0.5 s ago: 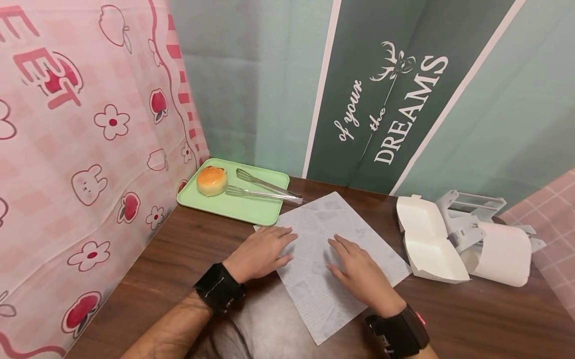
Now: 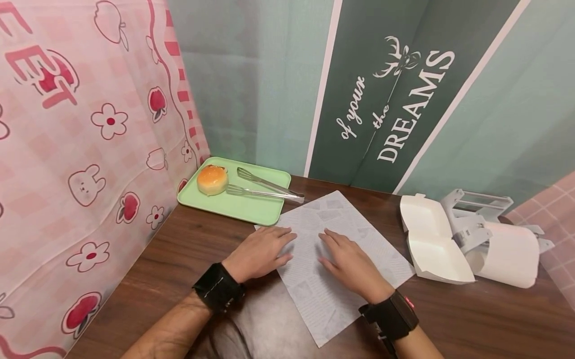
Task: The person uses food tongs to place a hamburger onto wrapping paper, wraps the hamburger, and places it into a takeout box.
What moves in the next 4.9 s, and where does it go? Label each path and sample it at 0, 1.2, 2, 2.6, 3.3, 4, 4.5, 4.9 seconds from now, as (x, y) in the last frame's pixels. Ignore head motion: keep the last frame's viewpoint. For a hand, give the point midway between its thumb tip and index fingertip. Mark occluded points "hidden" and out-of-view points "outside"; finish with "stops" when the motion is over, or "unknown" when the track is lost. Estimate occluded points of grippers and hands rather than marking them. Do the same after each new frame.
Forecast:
left hand: (299, 247) (294, 244) (293, 245) (291, 243) stops
right hand: (326, 249) (310, 229) (301, 216) (299, 205) (291, 197) (287, 198) (283, 196) (280, 197)

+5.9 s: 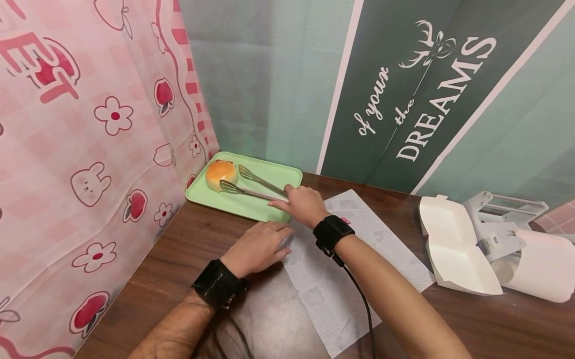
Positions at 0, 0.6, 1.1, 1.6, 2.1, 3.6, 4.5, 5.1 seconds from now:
metal food tongs: (262, 190) (258, 189) (257, 190) (256, 192) (257, 192) (290, 200) (333, 212) (361, 234)
hamburger: (221, 176) (221, 176) (221, 176) (221, 174) (220, 174) (249, 179) (287, 187) (313, 205)
right hand: (283, 201) (278, 203) (275, 204) (277, 209) (279, 207) (319, 219) (363, 240) (395, 265)

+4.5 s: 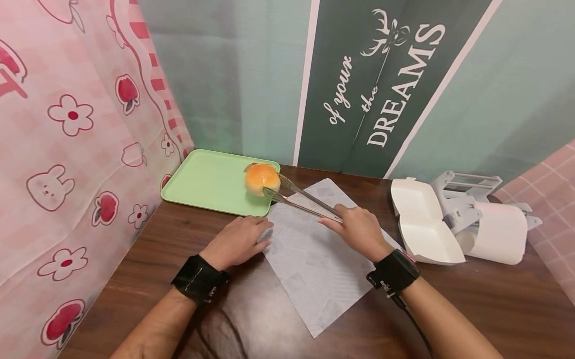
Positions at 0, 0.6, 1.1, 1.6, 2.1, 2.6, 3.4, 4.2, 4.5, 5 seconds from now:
metal food tongs: (305, 200) (332, 219) (357, 233) (368, 246) (373, 252) (373, 255) (380, 249) (346, 221) (329, 216) (300, 209)
hamburger: (261, 179) (292, 195) (321, 207) (335, 219) (341, 225) (344, 226) (328, 221) stops
right hand: (336, 225) (367, 246) (395, 266) (407, 279) (413, 289) (413, 293) (419, 286) (378, 254) (358, 247) (329, 236)

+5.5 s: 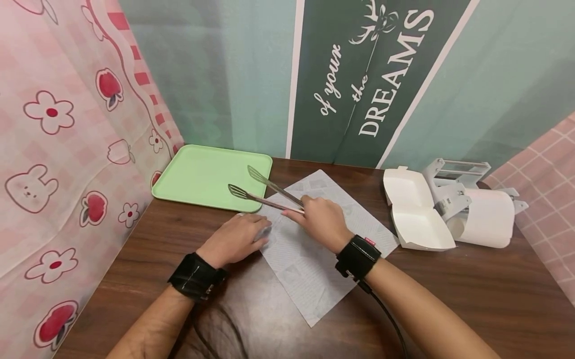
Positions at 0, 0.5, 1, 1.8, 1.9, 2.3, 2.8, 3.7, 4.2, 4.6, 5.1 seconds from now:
metal food tongs: (271, 194) (257, 186) (248, 185) (244, 176) stops
hamburger: (314, 214) (314, 214) (314, 214) (314, 214) (314, 214) (314, 214) (314, 214) (323, 220) (328, 229) (331, 226) (326, 227)
right hand: (301, 216) (285, 205) (275, 199) (278, 183) (281, 182) (284, 179) (284, 178) (321, 222) (328, 224) (344, 225) (345, 230)

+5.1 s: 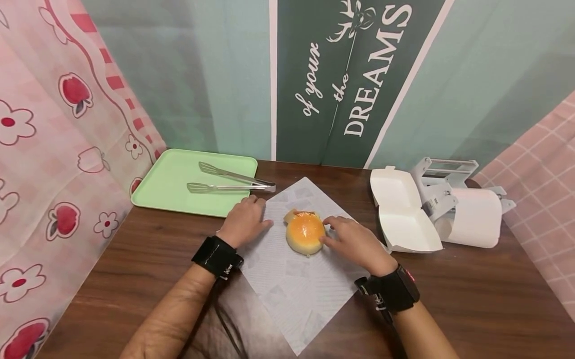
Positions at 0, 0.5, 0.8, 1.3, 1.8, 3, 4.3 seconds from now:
left hand: (272, 215) (273, 216) (276, 214) (287, 204) (288, 209) (296, 206) (289, 213)
right hand: (329, 234) (326, 232) (328, 228) (329, 229) (331, 228) (331, 231) (340, 220)

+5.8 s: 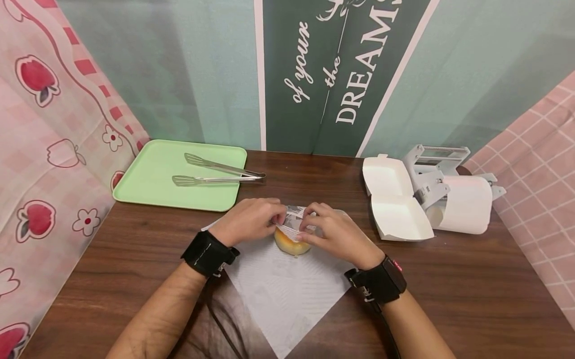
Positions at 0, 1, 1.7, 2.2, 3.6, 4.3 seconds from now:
left hand: (280, 226) (302, 235) (305, 234) (308, 240) (305, 236) (305, 232)
right hand: (304, 239) (307, 240) (341, 279) (350, 298) (324, 298) (324, 275)

